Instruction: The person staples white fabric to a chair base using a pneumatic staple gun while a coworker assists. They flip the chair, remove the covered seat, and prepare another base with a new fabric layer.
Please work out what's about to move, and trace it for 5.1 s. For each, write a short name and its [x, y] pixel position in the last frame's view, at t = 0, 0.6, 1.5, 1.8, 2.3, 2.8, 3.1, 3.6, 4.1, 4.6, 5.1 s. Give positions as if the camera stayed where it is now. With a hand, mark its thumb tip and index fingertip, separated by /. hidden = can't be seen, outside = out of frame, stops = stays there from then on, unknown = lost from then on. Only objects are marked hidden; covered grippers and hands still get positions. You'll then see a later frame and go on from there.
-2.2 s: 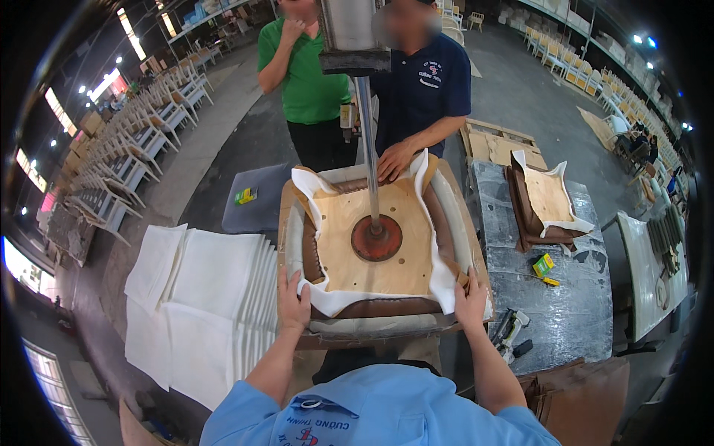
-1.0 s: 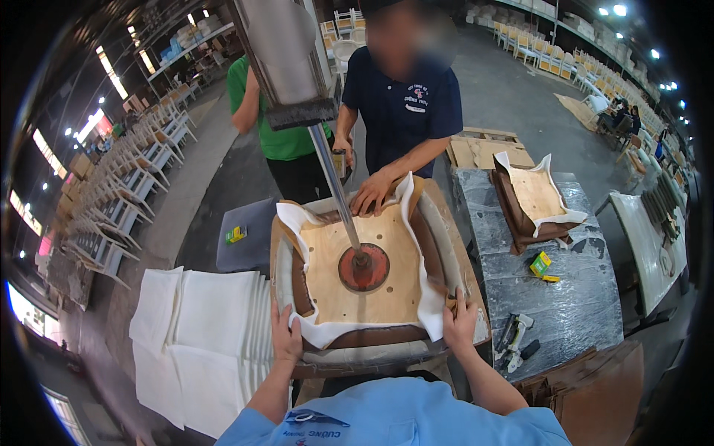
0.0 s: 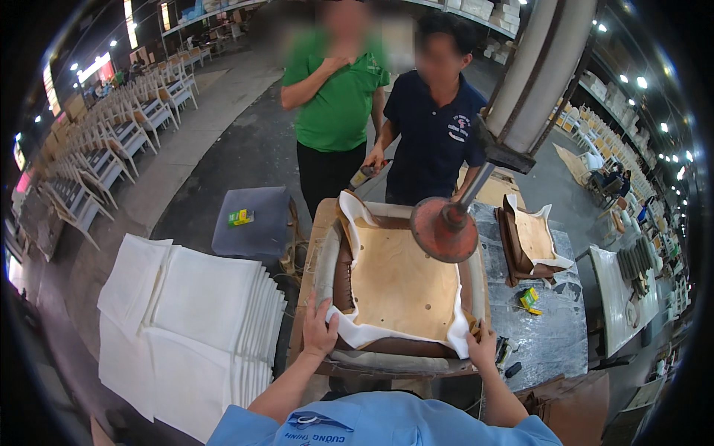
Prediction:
brown upholstered seat with plywood base: [402, 284] [402, 284] [402, 285] [411, 280] [573, 340] [601, 338] [567, 267] [484, 268] [510, 264] [525, 256] [552, 255]
left hand: [337, 312]/[330, 295] [367, 331]/[356, 305] [351, 338]/[338, 330] [339, 324]/[335, 322] [267, 301]/[342, 277] [440, 288]/[444, 276] [431, 234]/[437, 229] [371, 231]/[379, 234] [375, 299]/[366, 290] [381, 342]/[371, 329] [377, 347]/[366, 336]
right hand: [468, 334]/[483, 315] [364, 286]/[365, 249] [472, 329]/[479, 322] [487, 322]/[487, 314] [619, 374]/[608, 368] [653, 283]/[649, 275] [592, 198]/[577, 199] [499, 270]/[498, 266] [509, 261]/[507, 263] [496, 243]/[496, 241] [518, 267]/[513, 268]

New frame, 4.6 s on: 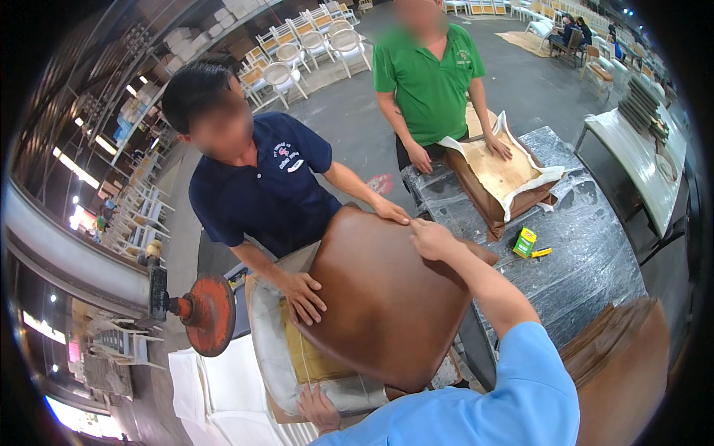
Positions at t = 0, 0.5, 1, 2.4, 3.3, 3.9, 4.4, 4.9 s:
brown upholstered seat with plywood base: [382, 295] [383, 306] [389, 309] [547, 149] stops
left hand: [324, 393]/[316, 382] [321, 398]/[314, 389] [318, 394]/[311, 383] [348, 410]/[340, 396] [327, 396]/[313, 381] stops
right hand: [412, 236]/[417, 229] [458, 248]/[459, 245] [493, 248]/[488, 245] [445, 370]/[460, 352] [446, 351]/[453, 340] stops

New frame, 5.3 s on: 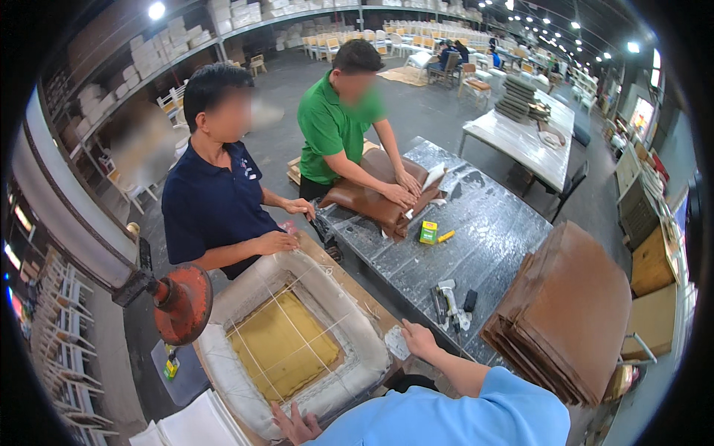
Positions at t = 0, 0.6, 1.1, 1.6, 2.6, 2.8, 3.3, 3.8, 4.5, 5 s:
brown leather sheet with tan backing: [569, 307] [569, 307] [569, 307] [576, 307] [587, 281] [581, 291] [584, 291] [575, 283] [565, 279] [472, 337]
left hand: [310, 407]/[291, 394] [349, 398]/[339, 378] [358, 378]/[346, 363] [345, 383]/[323, 368] [394, 370]/[381, 357] [396, 369]/[386, 356] [393, 369]/[385, 356] [384, 377]/[374, 366] [539, 330]/[562, 291] [423, 389]/[438, 373]
right hand: [400, 331]/[403, 319] [475, 394]/[481, 390] [546, 298]/[546, 294] [545, 274]/[547, 276] [584, 261]/[582, 265] [594, 276]/[594, 281] [599, 272]/[599, 275] [583, 268]/[583, 269] [576, 313]/[566, 302] [598, 338]/[588, 334]

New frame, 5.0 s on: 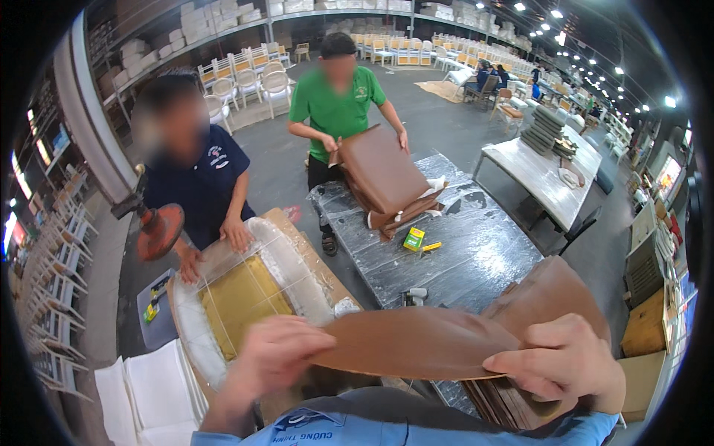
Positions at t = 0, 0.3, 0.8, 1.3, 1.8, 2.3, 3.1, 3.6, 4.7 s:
brown leather sheet with tan backing: [413, 343] [337, 398] outside outside [272, 414] [266, 428] [258, 442] [249, 443] [279, 438]
left hand: [312, 355]/[328, 344] outside/[191, 444] unknown
right hand: [515, 374]/[495, 361] [505, 375]/[480, 369] [469, 325]/[465, 312] [399, 368]/[400, 358] [340, 347]/[331, 341] [331, 363]/[326, 357] [335, 382]/[330, 376] [331, 393]/[324, 389] [319, 371]/[310, 363]

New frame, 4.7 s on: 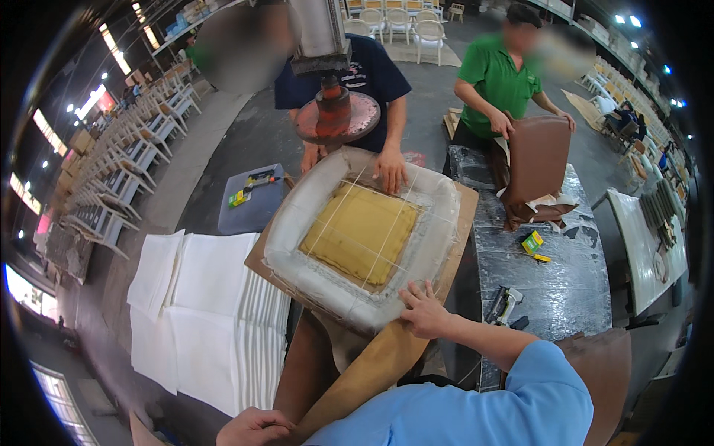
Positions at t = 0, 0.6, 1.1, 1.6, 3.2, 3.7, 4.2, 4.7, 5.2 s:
brown leather sheet with tan backing: [346, 385] [349, 383] [288, 374] [267, 365] [313, 248] [352, 239] [354, 231] [360, 230] [359, 236]
left hand: [289, 426]/[290, 426] [280, 432]/[273, 439] [224, 410]/[217, 413] [168, 393]/[168, 391] [207, 265]/[205, 270] [285, 172]/[280, 176] [278, 191]/[267, 188] [275, 240]/[273, 247] [267, 250]/[267, 260]
right hand: [410, 329]/[405, 316] [415, 322]/[414, 314] [377, 334]/[375, 326] [453, 377]/[453, 366] [527, 253]/[535, 250] [436, 148]/[436, 146] [447, 162]/[448, 158] [453, 238]/[456, 239] [456, 264]/[457, 274]

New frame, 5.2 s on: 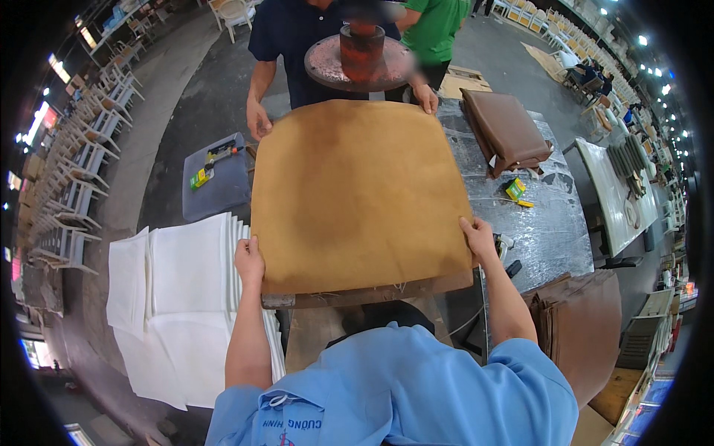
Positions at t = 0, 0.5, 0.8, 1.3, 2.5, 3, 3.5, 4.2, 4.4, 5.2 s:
brown leather sheet with tan backing: [359, 198] [352, 198] [330, 191] stops
plywood seat board with white foam: [192, 357] [192, 357] [192, 357] [192, 357] [192, 357] [192, 357] [197, 353] [156, 368] [147, 379] [78, 349]
left hand: [252, 233]/[254, 245] [251, 236]/[257, 249] [259, 245]/[253, 246] [278, 262]/[258, 250] [246, 345]/[225, 344] [241, 367]/[224, 361] [241, 369]/[223, 359] [160, 390]/[158, 395] [124, 392]/[124, 394] unknown
right hand: [460, 216]/[461, 226] [464, 222]/[466, 233] [468, 225]/[478, 214] [400, 258]/[399, 222] [353, 281]/[341, 243] [358, 285]/[345, 246] [360, 284]/[349, 243] [354, 288]/[339, 251] [342, 292]/[328, 258] [162, 233]/[161, 249]

